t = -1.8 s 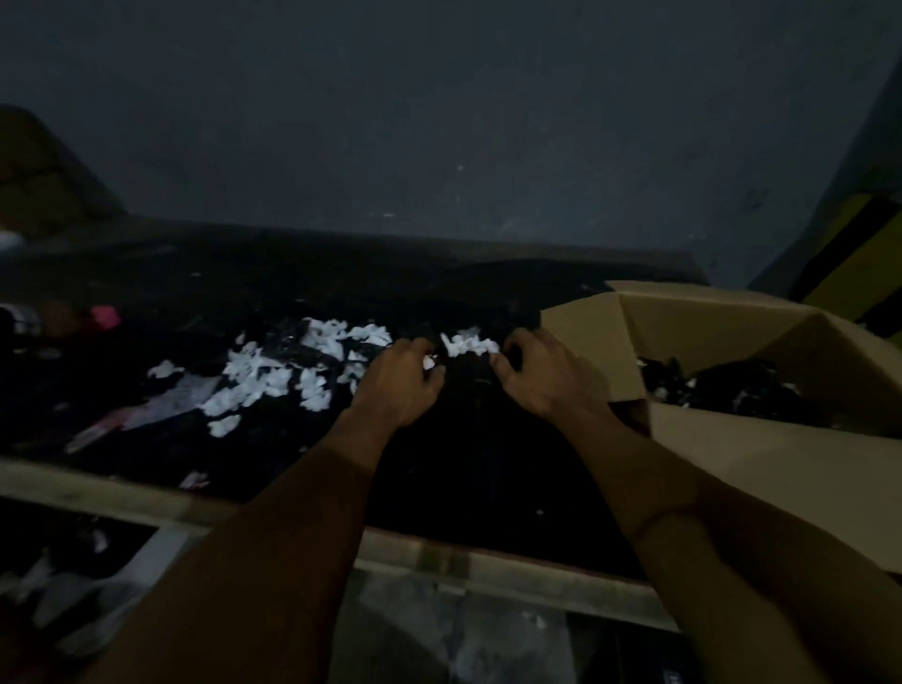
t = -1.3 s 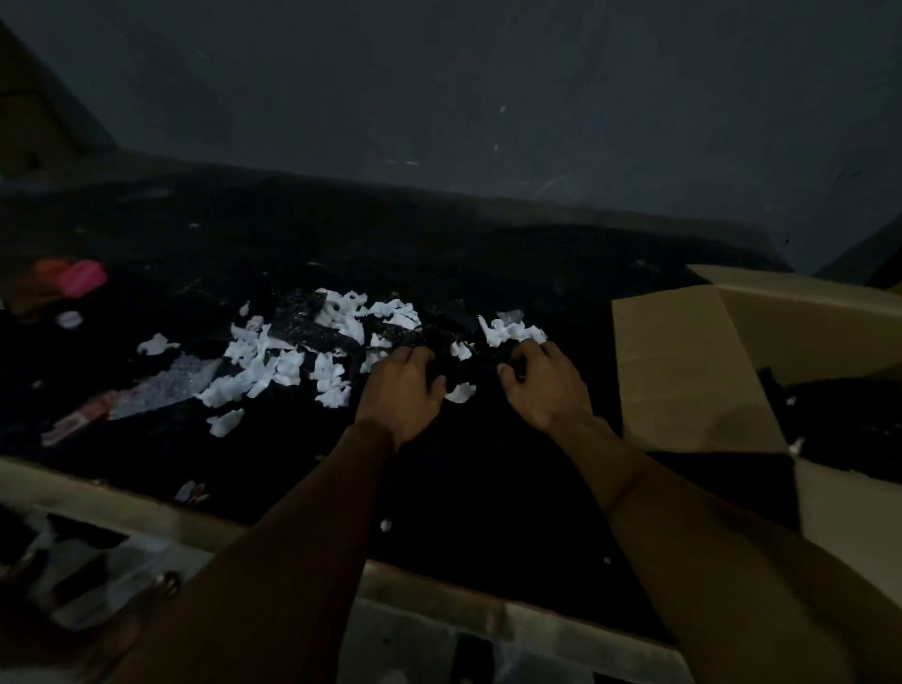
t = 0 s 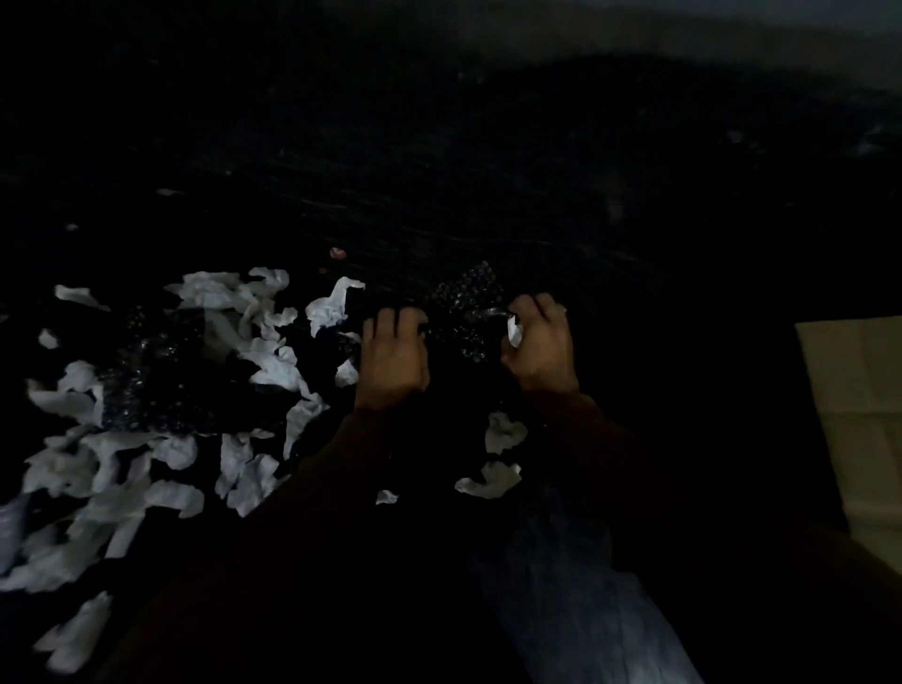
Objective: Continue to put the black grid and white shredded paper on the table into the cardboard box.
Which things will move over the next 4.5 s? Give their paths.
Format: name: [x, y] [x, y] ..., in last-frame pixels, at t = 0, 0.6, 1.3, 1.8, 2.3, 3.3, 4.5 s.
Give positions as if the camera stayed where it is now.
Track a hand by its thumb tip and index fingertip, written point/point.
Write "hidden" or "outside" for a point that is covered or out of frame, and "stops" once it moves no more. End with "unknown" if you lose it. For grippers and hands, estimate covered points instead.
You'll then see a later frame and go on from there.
black mesh bundle with white paper scraps: [462, 327] [482, 340] [446, 451] [423, 467] [425, 486] outside outside
left hand: [421, 335]/[418, 324] [407, 314]/[406, 304] [435, 489]/[388, 441] [386, 499]/[344, 459] [380, 530]/[369, 524] outside outside
right hand: [508, 331]/[512, 322] [570, 336]/[552, 307] [450, 506]/[481, 438] [469, 508]/[484, 470] [460, 510]/[481, 492] outside outside

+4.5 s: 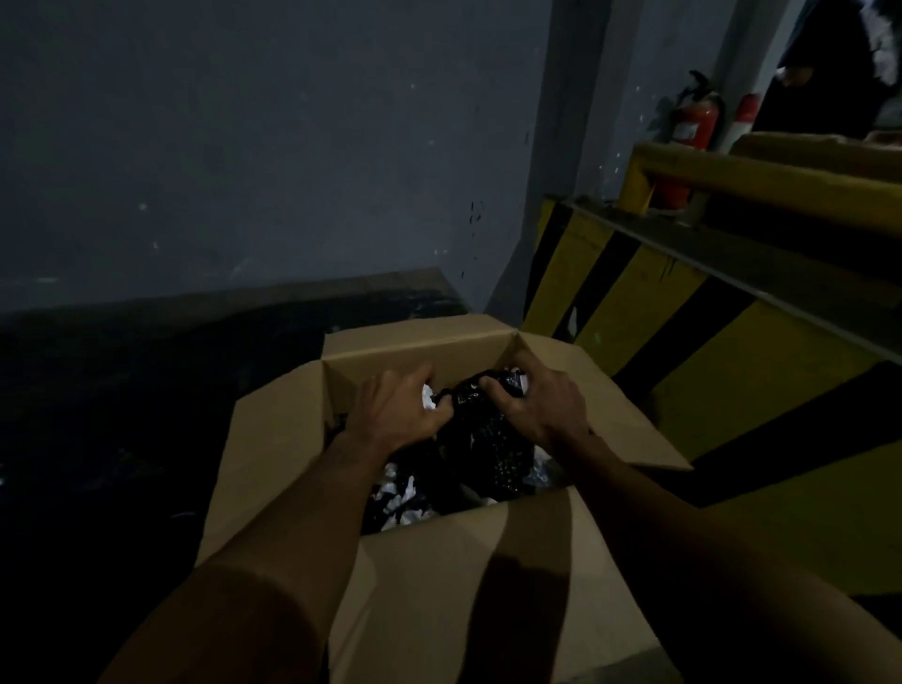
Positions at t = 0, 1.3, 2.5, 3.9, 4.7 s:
black mesh bundle with white paper scraps: [479, 423] [462, 420] [457, 453] hidden hidden
left hand: [451, 397]/[430, 386] [424, 382]/[421, 373] [196, 495]/[174, 451] outside outside
right hand: [483, 376]/[502, 367] [475, 382]/[479, 373] [277, 441]/[290, 425] outside outside

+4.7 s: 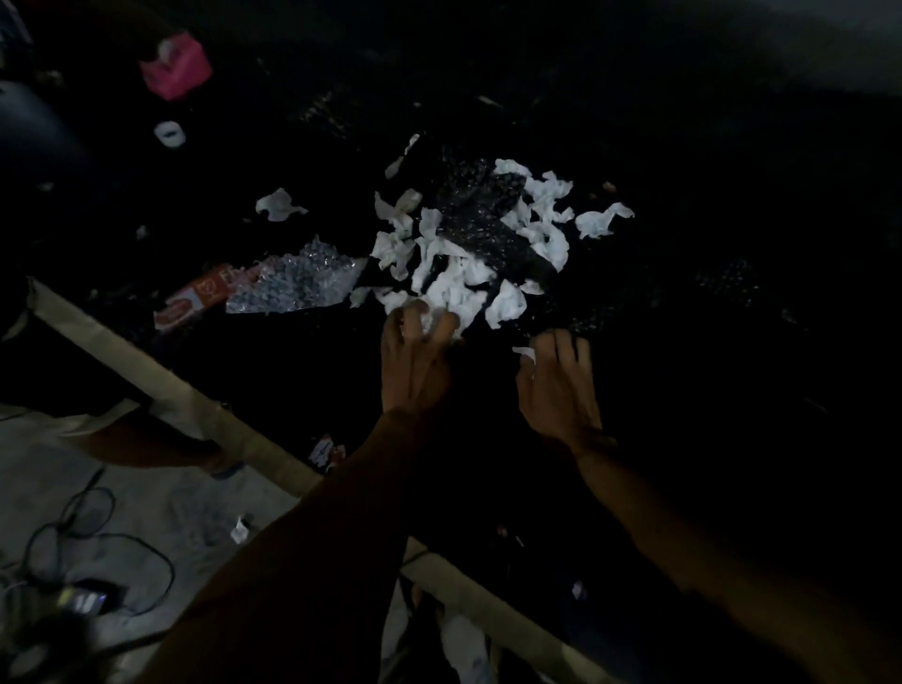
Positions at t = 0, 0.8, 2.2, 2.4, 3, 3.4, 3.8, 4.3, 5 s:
black mesh sheet with white paper scraps: [486, 223] [476, 269] [765, 276] [789, 308] [733, 258] [670, 222] [639, 254] outside hidden
left hand: [463, 344]/[449, 329] [451, 336]/[436, 322] [723, 322]/[711, 287] [737, 310]/[719, 295] [719, 238]/[716, 209] [646, 178]/[662, 162] [631, 185]/[643, 174] outside unknown
right hand: [534, 360]/[535, 357] [486, 325]/[505, 328] outside/[889, 234] outside [841, 235]/[860, 238] [759, 214]/[780, 187] [734, 226]/[739, 190] outside unknown

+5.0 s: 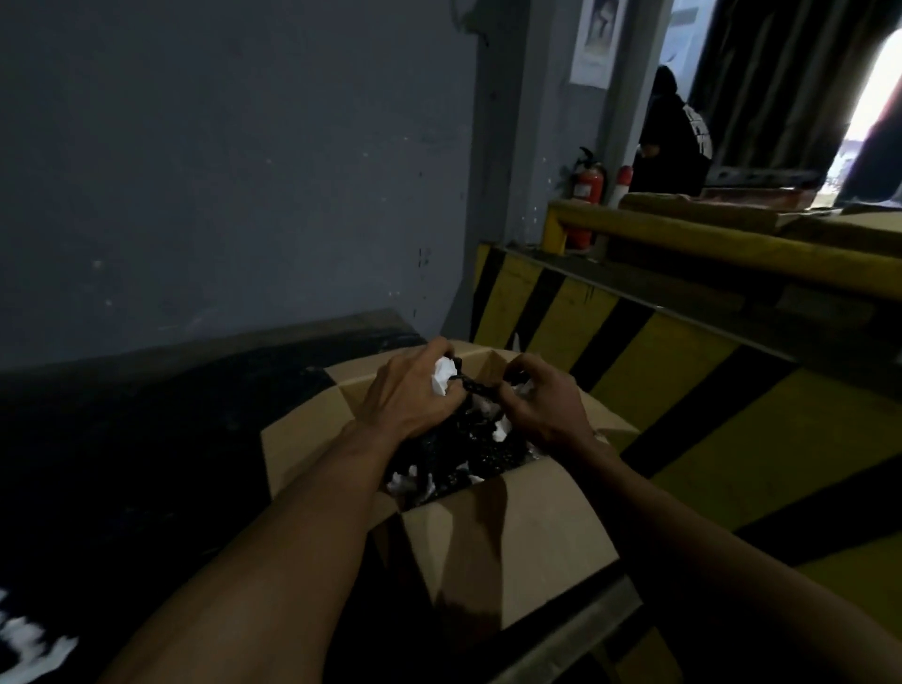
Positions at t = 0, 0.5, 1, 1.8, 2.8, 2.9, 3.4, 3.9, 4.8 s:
black mesh sheet with white paper scraps: [472, 416] [502, 358] [461, 394] [474, 429] [473, 438] stops
handful of white shredded paper: hidden hidden hidden [3, 650] [3, 650] [3, 650] [3, 650] [3, 650] outside
left hand: [460, 381]/[453, 360] [501, 320]/[494, 310] [447, 368]/[438, 359] [442, 418]/[424, 407] outside outside outside outside outside
right hand: [498, 382]/[503, 382] [534, 317]/[537, 321] [465, 355]/[466, 358] [491, 394]/[482, 387] [49, 671]/[79, 607] outside outside outside outside

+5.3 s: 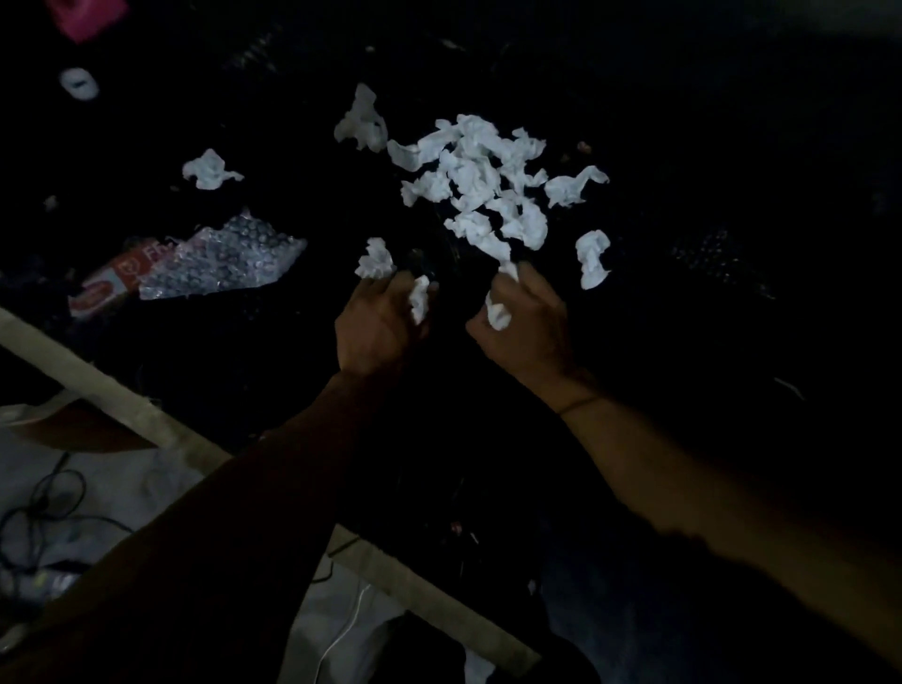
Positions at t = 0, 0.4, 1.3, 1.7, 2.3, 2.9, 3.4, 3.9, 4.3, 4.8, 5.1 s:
handful of white shredded paper: [417, 299] [493, 251] [494, 182] [709, 208] hidden hidden outside outside outside outside outside
handful of white shredded paper: [500, 310] [590, 250] [658, 216] outside outside hidden outside outside outside outside outside
left hand: [429, 300]/[408, 304] [501, 258]/[485, 231] [557, 188]/[501, 176] [859, 225]/[786, 188] unknown
right hand: [486, 308]/[496, 311] [581, 265]/[598, 241] [660, 209]/[649, 215] outside unknown

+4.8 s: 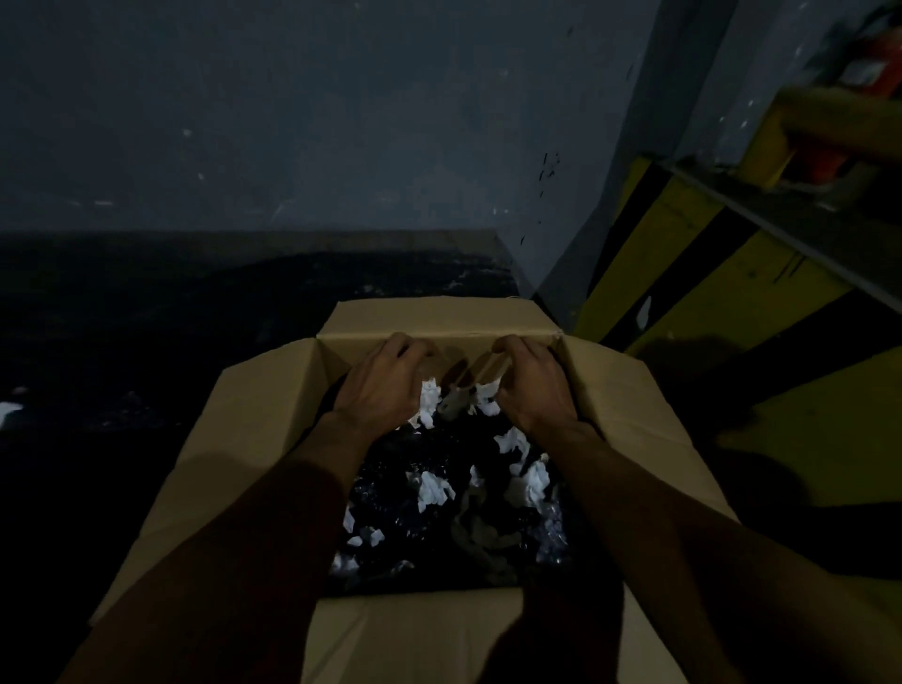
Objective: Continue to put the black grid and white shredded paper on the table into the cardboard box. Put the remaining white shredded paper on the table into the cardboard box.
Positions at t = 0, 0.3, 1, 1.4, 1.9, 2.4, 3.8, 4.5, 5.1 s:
left hand: [414, 369]/[429, 350] [419, 360]/[427, 339] [23, 604]/[11, 548] outside outside outside outside outside outside
right hand: [503, 391]/[494, 352] [514, 369]/[504, 344] [189, 511]/[197, 478] outside outside outside outside outside outside

